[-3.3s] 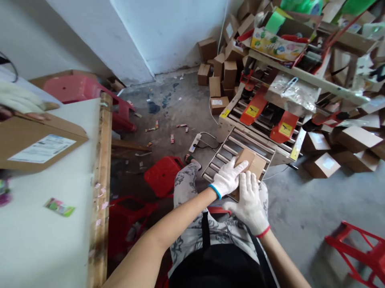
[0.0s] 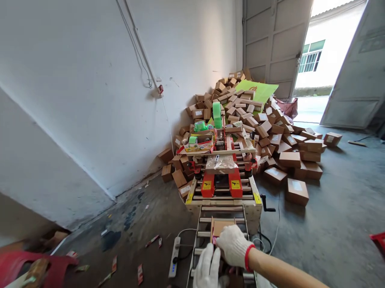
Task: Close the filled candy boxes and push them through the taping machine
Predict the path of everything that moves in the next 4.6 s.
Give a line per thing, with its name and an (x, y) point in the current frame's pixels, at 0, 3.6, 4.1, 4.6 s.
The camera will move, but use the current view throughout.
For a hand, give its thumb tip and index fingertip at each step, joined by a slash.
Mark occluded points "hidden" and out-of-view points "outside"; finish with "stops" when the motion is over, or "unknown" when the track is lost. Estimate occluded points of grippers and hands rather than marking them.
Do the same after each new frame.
cardboard candy box: hidden hidden outside (232, 255)
left hand: (213, 271)/(212, 246) outside outside outside

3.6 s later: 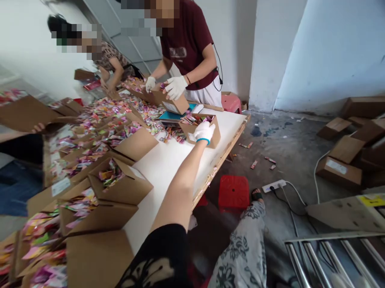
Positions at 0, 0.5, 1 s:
cardboard candy box: (200, 130) (253, 188) outside
left hand: (215, 126)/(211, 128) (256, 238)/(238, 229) outside

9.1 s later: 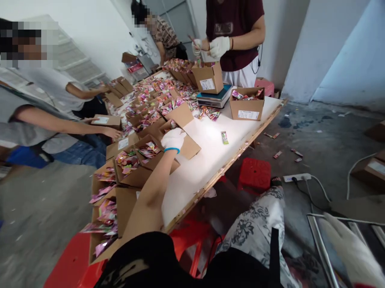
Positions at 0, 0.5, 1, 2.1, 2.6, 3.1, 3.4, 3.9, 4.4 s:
cardboard candy box: hidden (298, 178) outside outside outside hidden hidden hidden hidden
cardboard candy box: (247, 105) (247, 105) (247, 105) (247, 105) (247, 105) (247, 105) (227, 120) (265, 165) outside

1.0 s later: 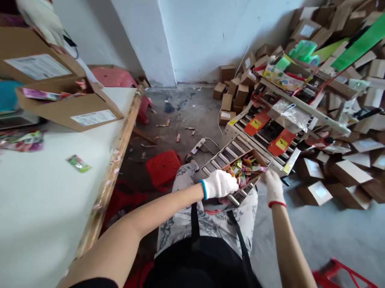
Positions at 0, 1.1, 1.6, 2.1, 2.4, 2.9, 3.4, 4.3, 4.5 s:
cardboard candy box: (245, 172) (236, 172) (253, 147) hidden hidden hidden hidden hidden hidden
cardboard candy box: (75, 108) (75, 108) (75, 108) (75, 108) (58, 145) (146, 168) (241, 172) (246, 179) (251, 176)
left hand: (233, 187)/(232, 188) (235, 170)/(237, 162) (214, 166)/(216, 164) (75, 145)/(53, 138) (66, 132)/(65, 143) (115, 203)/(95, 217) (228, 184)/(228, 183) (248, 179)/(248, 162) (248, 180)/(251, 167)

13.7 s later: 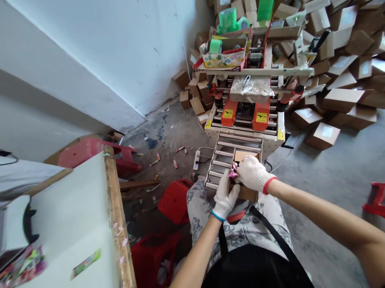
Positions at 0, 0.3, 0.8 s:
right hand: (237, 176)/(243, 175) (234, 173)/(235, 170) (246, 169)/(244, 157)

